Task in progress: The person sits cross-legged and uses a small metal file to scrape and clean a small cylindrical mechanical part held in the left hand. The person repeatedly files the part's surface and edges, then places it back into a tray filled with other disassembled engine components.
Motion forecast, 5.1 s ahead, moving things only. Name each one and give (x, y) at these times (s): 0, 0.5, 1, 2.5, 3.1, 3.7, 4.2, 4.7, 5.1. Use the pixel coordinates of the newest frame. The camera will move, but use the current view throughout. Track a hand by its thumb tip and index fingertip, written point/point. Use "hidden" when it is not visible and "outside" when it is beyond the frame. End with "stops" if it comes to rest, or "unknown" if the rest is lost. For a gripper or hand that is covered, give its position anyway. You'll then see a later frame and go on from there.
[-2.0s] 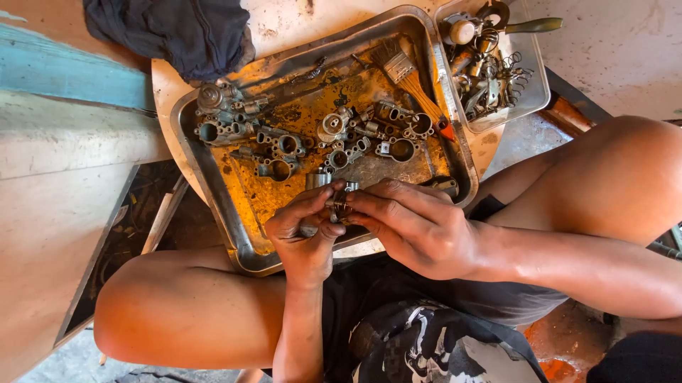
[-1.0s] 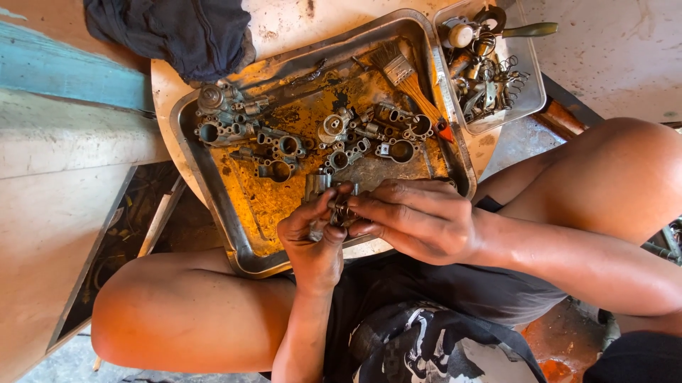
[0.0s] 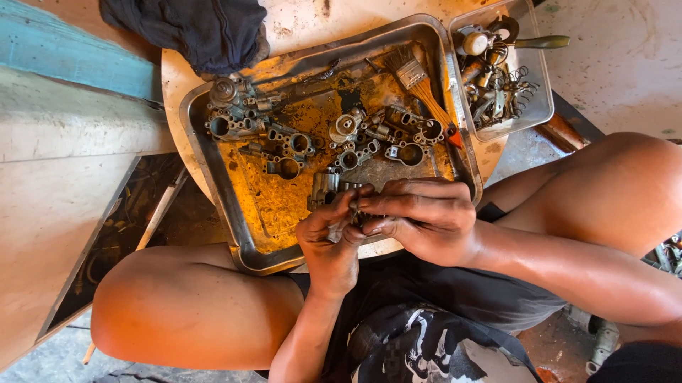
small metal carburetor body: (339, 201) (333, 202) (331, 204) (327, 197) (322, 197) (321, 198) (328, 198) (323, 192) (323, 194)
left hand: (356, 229)/(351, 199) (340, 211)/(324, 185) (342, 217)/(320, 189) (331, 220)/(301, 193) (333, 216)/(311, 190) (335, 220)/(312, 188) (335, 221)/(314, 195) (336, 222)/(321, 189) (329, 217)/(319, 203)
right hand: (377, 223)/(362, 208) (354, 201)/(344, 180) (352, 199)/(333, 193) (336, 220)/(337, 205) (340, 213)/(339, 207) (339, 209)/(334, 204) (351, 221)/(344, 200) (338, 214)/(333, 206) (352, 209)/(334, 209)

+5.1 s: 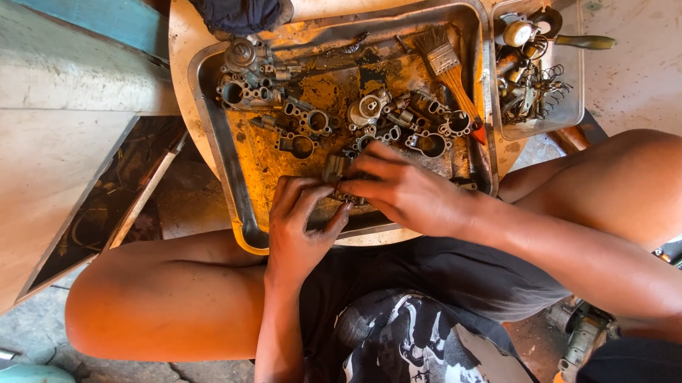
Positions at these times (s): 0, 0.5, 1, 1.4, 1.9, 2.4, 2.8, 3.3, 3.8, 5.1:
left hand: (343, 204)/(336, 188) (351, 199)/(336, 186) (354, 197)/(334, 194) (351, 198)/(332, 200) (347, 196)/(335, 208) (341, 200)/(336, 210) (336, 199)/(334, 207) (351, 192)/(332, 210) (341, 189)/(329, 211) (346, 195)/(330, 210)
right hand: (369, 198)/(351, 196) (367, 194)/(350, 193) (354, 197)/(347, 192) (360, 198)/(351, 199) (353, 200)/(354, 190) (353, 203)/(352, 193) (349, 204)/(351, 198) (361, 204)/(359, 203) (352, 198)/(353, 207) (355, 206)/(346, 202)

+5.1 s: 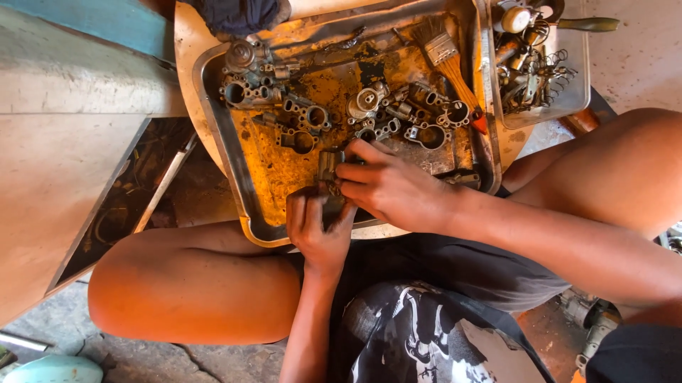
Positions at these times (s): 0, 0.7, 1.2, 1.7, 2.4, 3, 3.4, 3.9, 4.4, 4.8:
small metal carburetor body: (331, 176) (336, 173) (334, 174) (333, 174) (346, 173) (343, 172) (343, 172) stops
file-like screwdriver with dark handle: (456, 179) (456, 179) (456, 179) (456, 179) (455, 178) (460, 191) (458, 188) (440, 188) (407, 199) (403, 202)
left hand: (344, 189)/(329, 204) (347, 189)/(324, 177) (335, 184)/(320, 179) (338, 200)/(338, 187) (334, 195)/(338, 172) stops
right hand: (354, 200)/(345, 196) (364, 202)/(343, 172) (344, 196)/(350, 197) (347, 197)/(352, 195) (436, 188)/(424, 174) (467, 211)/(458, 182) (483, 217)/(470, 193) (462, 209)/(449, 188) (443, 224)/(407, 198) (405, 240)/(410, 189)

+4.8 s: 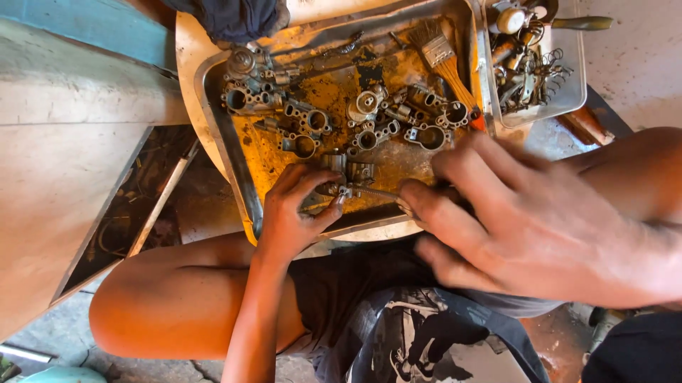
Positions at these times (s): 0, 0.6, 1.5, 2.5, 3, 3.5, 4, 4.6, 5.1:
file-like screwdriver with dark handle: (413, 202) (416, 209) (426, 204) (429, 198) (431, 196) (425, 203) (425, 201) (428, 193) (420, 203)
right hand: (415, 241)/(420, 189) (412, 276)/(431, 195) (422, 235)/(456, 206) (426, 226)/(456, 202) (451, 235)/(452, 189) (419, 226)/(455, 207) (465, 227)/(436, 198) (427, 265)/(448, 181) (431, 241)/(438, 194)

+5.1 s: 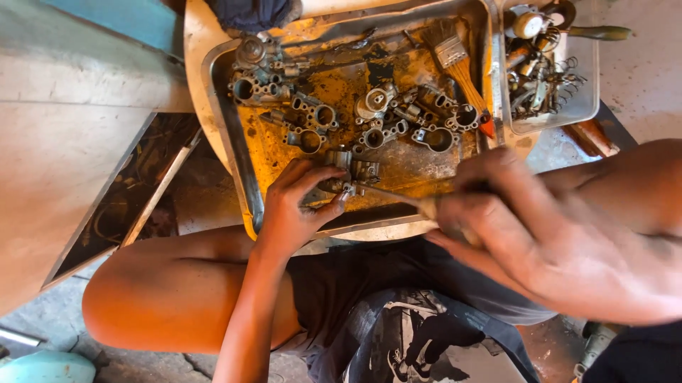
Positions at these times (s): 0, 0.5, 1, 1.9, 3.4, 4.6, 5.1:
right hand: (437, 246)/(447, 198) (394, 269)/(473, 212) (443, 249)/(451, 214) (427, 282)/(439, 212) (457, 244)/(458, 211) (411, 227)/(472, 222) (470, 206)/(442, 211)

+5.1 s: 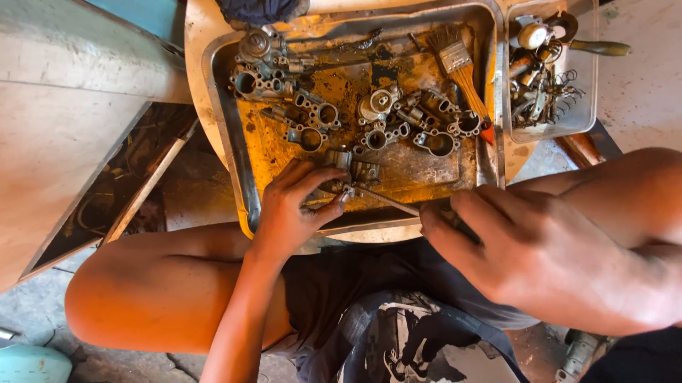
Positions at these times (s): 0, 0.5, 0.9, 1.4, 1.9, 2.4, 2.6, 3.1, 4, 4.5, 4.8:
file-like screwdriver with dark handle: (425, 215) (416, 198) (416, 207) (417, 201) (439, 194) (439, 190) (439, 193) (433, 200) (408, 212) (415, 207) (411, 217)
right hand: (473, 210)/(445, 214) (476, 206)/(471, 221) (472, 217)/(460, 217) (486, 217)/(405, 166) (446, 199)/(451, 197) (444, 193)/(448, 191) (441, 198)/(440, 191) (439, 209)/(439, 200) (403, 246)/(429, 209) (421, 275)/(419, 171) (435, 304)/(397, 192)

